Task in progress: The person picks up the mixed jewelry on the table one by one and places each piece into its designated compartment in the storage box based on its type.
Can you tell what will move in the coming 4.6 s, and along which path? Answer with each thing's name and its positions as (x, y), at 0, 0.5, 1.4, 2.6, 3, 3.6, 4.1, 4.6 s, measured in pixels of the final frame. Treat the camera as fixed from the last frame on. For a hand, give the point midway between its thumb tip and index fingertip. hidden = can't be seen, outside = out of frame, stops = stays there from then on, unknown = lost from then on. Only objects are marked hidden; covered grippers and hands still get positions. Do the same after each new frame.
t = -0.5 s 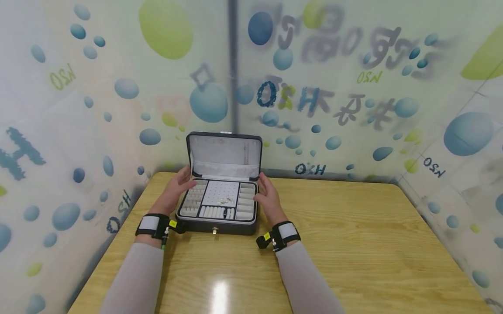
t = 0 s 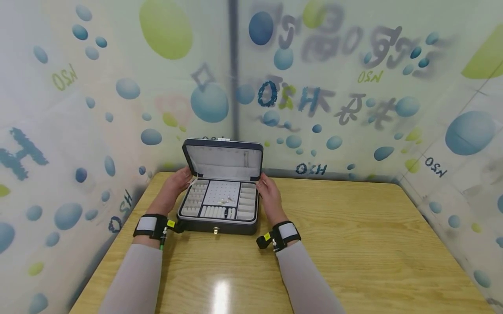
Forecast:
navy jewelry box with hinged lid: (222, 179) (221, 183) (219, 193) (218, 198) stops
left hand: (185, 168) (182, 167) (185, 172) (187, 196) (187, 202) (185, 206) stops
right hand: (256, 178) (257, 177) (251, 176) (247, 195) (247, 201) (245, 205) stops

